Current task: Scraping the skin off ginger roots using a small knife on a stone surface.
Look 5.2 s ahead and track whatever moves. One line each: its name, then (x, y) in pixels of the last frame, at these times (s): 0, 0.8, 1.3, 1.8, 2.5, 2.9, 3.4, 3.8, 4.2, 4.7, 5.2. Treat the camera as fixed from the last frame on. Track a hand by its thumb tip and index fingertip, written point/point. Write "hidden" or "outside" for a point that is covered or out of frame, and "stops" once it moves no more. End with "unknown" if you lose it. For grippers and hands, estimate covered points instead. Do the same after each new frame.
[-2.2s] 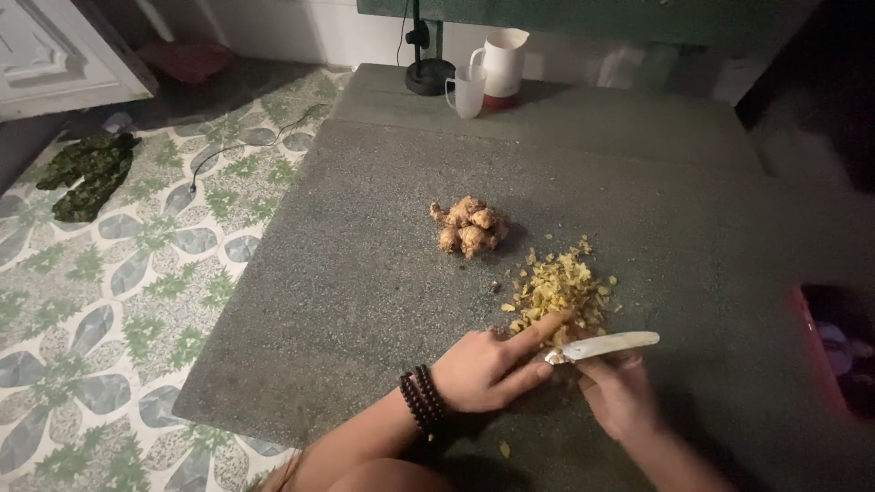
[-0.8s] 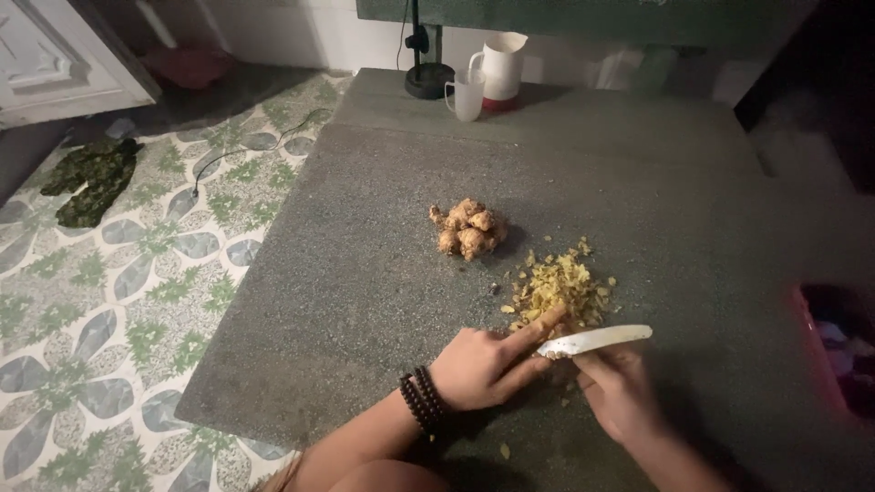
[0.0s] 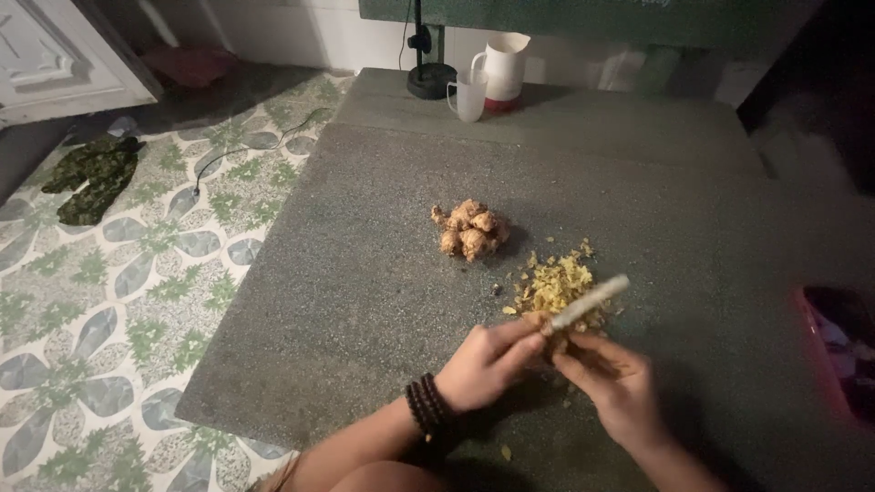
small knife with orange handle: (558, 324) (558, 349) (561, 333) (563, 350) (560, 353) (569, 349) (565, 347) (563, 346) (561, 357) (562, 347) (562, 347)
small partly peeled ginger piece: (561, 343) (568, 337) (561, 352) (566, 339) (562, 343) (565, 347) (564, 342) (566, 344) (566, 350) (570, 356) (563, 363)
left hand: (536, 343)/(550, 342) (541, 362)/(563, 323) (536, 352)/(551, 322) (543, 362)/(560, 322) (542, 362)/(559, 317) (546, 364)/(566, 323) (517, 328)/(524, 282) (544, 358)/(551, 296) (542, 365)/(562, 314) (543, 361)/(564, 325) (538, 359)/(556, 328)
right hand: (565, 368)/(564, 342) (571, 373)/(575, 340) (561, 377)/(564, 346) (570, 369)/(572, 342) (566, 373)/(567, 345) (575, 373)/(577, 346) (562, 370)/(567, 330) (575, 363)/(580, 319) (576, 373)/(578, 335) (574, 376)/(575, 341) (567, 379)/(568, 349)

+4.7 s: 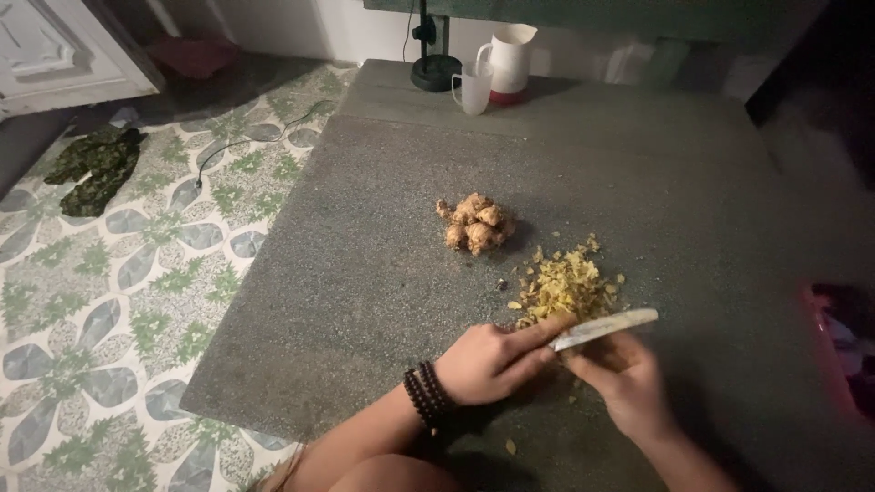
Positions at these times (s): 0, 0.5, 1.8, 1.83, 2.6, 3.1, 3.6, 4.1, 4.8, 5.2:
small partly peeled ginger piece: (571, 350) (565, 356) (565, 347) (565, 346) (561, 334) (565, 330) (573, 329) (574, 344) (571, 329) (572, 346)
left hand: (545, 355)/(567, 318) (540, 353)/(558, 322) (537, 345)/(557, 316) (538, 347)/(558, 317) (540, 361)/(560, 312) (541, 355)/(564, 307) (547, 357)/(569, 303) (541, 349)/(560, 307) (550, 354)/(560, 295) (542, 349)/(559, 318)
right hand: (576, 369)/(577, 334) (568, 372)/(569, 342) (564, 368)/(569, 340) (565, 369)/(570, 338) (562, 361)/(569, 331) (565, 360)/(574, 332) (578, 353)/(581, 321) (572, 355)/(572, 326) (580, 351)/(584, 312) (573, 355)/(579, 320)

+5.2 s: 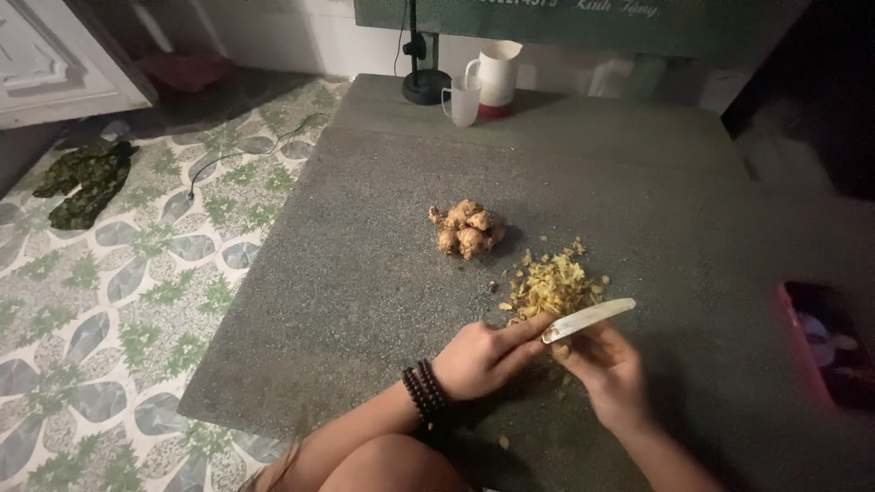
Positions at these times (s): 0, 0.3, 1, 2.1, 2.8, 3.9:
small knife with orange handle: (552, 332) (550, 335) (562, 339) (564, 308) (571, 297) (561, 301)
small partly peeled ginger piece: (562, 347) (559, 350) (565, 333) (567, 301) (567, 301) hidden
left hand: (533, 349)/(548, 319) (532, 349)/(547, 320) (544, 351)/(557, 305) (543, 325)/(552, 275) (549, 311)/(561, 259) (544, 320)/(563, 282)
right hand: (563, 356)/(568, 322) (562, 358)/(568, 336) (574, 355)/(584, 311) (577, 322)/(577, 283) (586, 304)/(582, 267) (580, 307)/(559, 284)

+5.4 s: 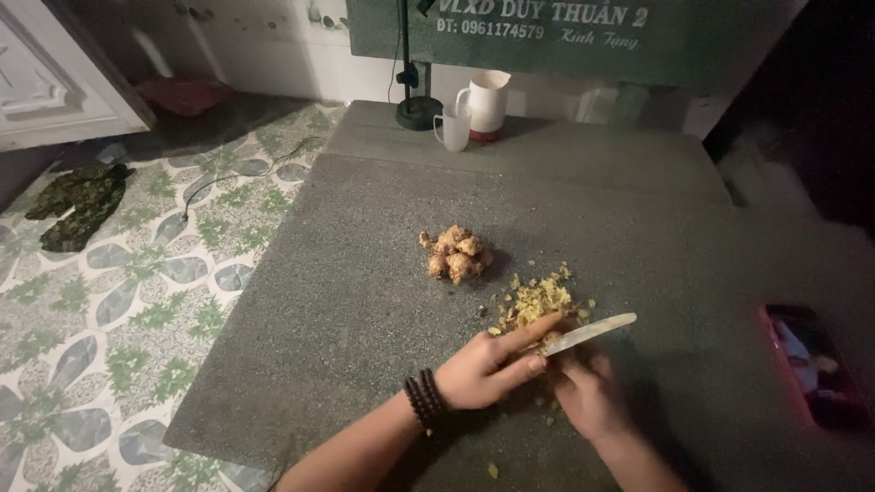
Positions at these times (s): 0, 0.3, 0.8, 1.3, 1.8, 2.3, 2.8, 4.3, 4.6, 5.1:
left hand: (536, 363)/(557, 317) (532, 365)/(556, 318) (537, 365)/(552, 315) (536, 367)/(550, 316) (534, 356)/(546, 324) (535, 354)/(546, 302) stops
right hand: (562, 353)/(552, 324) (562, 355)/(555, 325) (562, 358)/(559, 320) (557, 361)/(555, 320) (558, 360)/(547, 333) (572, 358)/(571, 332) (570, 355)/(569, 331) (567, 355)/(559, 327) stops

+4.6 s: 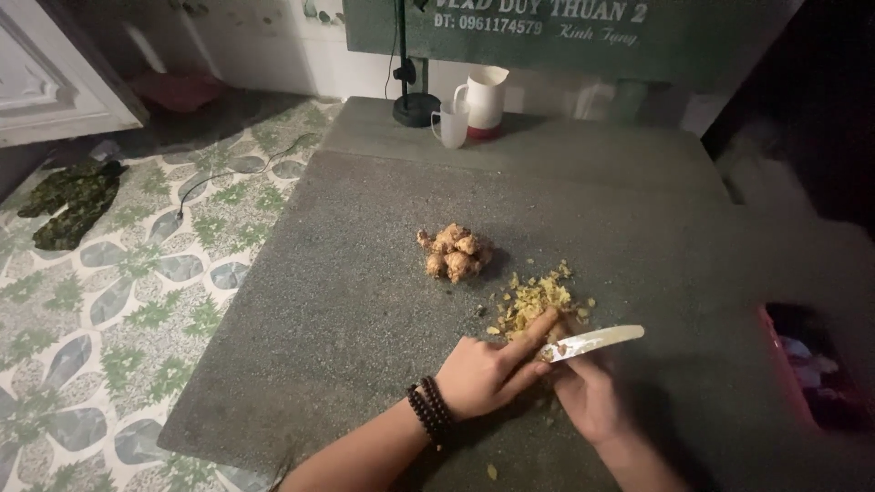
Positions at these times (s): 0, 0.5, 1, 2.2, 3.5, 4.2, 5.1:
small knife with orange handle: (554, 351) (556, 355) (554, 353) (532, 281) (521, 309) (503, 327) (513, 330)
left hand: (543, 364)/(546, 306) (543, 367)/(547, 308) (543, 365)/(549, 310) (516, 319)/(532, 286) (515, 331)/(510, 274) (499, 371)/(507, 332) (517, 357)/(527, 309)
right hand: (566, 351)/(557, 320) (568, 357)/(558, 324) (565, 360)/(562, 320) (571, 354)/(566, 315) (544, 359)/(548, 325) (543, 354)/(573, 302) (690, 361)/(715, 332)

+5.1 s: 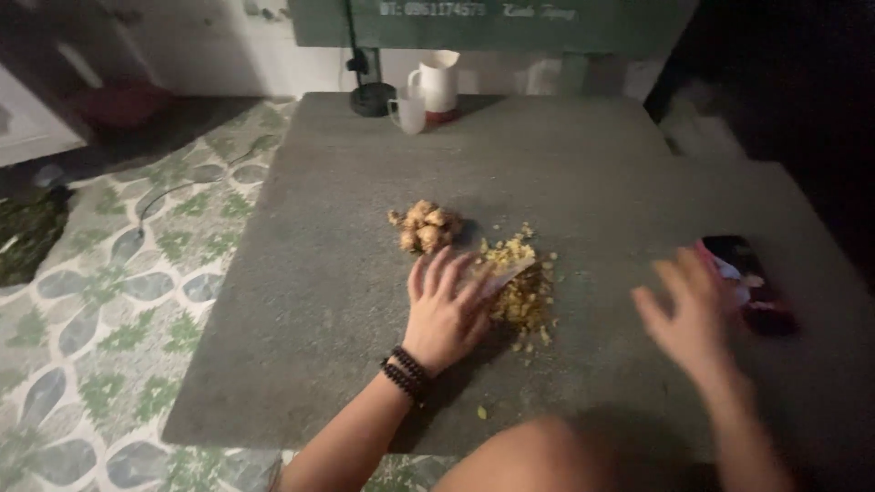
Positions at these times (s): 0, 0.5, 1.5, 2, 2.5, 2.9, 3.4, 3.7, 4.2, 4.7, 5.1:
small knife with orange handle: (481, 290) (486, 291) (489, 293) (489, 293) (492, 293) (488, 289) (468, 291) (469, 288) (474, 252) (500, 295) (503, 288)
small partly peeled ginger piece: hidden hidden hidden hidden hidden hidden hidden hidden (518, 273) (511, 286) (510, 293)
smartphone in pink case: (745, 284) (745, 276) (754, 265) (757, 277) (742, 279) stops
left hand: (487, 311)/(490, 264) (488, 316)/(490, 270) (489, 310)/(489, 266) (489, 312)/(487, 266) (488, 311)/(488, 264) (496, 287)/(490, 247) (507, 185)/(512, 157) (467, 305)/(489, 255) (461, 287)/(461, 225) (489, 309)/(502, 265) (492, 305)/(506, 272)
right hand: (641, 295)/(659, 266) (718, 289)/(766, 254) (734, 302)/(788, 244) (742, 306)/(825, 251) (779, 300)/(832, 257) (789, 221)/(804, 255) (527, 256)/(536, 244) (468, 330)/(477, 306) (518, 285)/(513, 259) (510, 312)/(508, 283) (497, 306)/(505, 307)

